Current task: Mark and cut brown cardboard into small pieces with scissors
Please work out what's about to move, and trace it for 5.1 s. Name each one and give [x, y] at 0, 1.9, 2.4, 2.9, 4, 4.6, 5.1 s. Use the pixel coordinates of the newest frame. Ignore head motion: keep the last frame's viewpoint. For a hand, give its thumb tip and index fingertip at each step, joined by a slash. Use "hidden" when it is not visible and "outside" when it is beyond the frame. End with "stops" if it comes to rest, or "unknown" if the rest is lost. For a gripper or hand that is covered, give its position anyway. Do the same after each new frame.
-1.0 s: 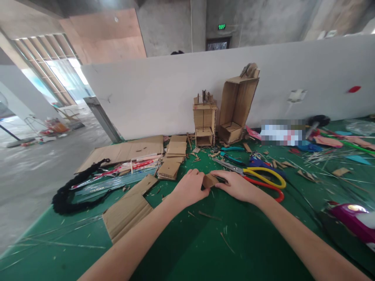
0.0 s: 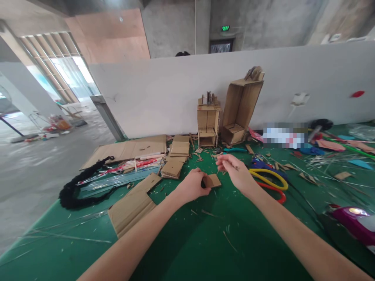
small brown cardboard pieces: [212, 181] [205, 182] [207, 171] [207, 166] [212, 170] [216, 174] [204, 167]
thin small stick: [215, 158] hidden [214, 176] [214, 171] [214, 179] [213, 176] [212, 175]
left hand: [210, 190]/[208, 180] [210, 191]/[207, 185] [203, 180]/[204, 168] [206, 173]/[208, 166] [207, 177]/[211, 173] [212, 181]/[217, 177] [204, 173]/[205, 167]

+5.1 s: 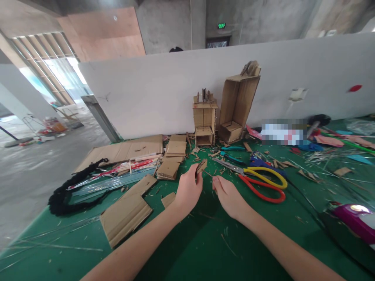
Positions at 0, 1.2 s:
small brown cardboard pieces: [201, 167] [193, 163]
left hand: [200, 173]/[202, 167] [197, 171]/[199, 174]
right hand: [214, 176]/[216, 189] [264, 183]/[257, 175]

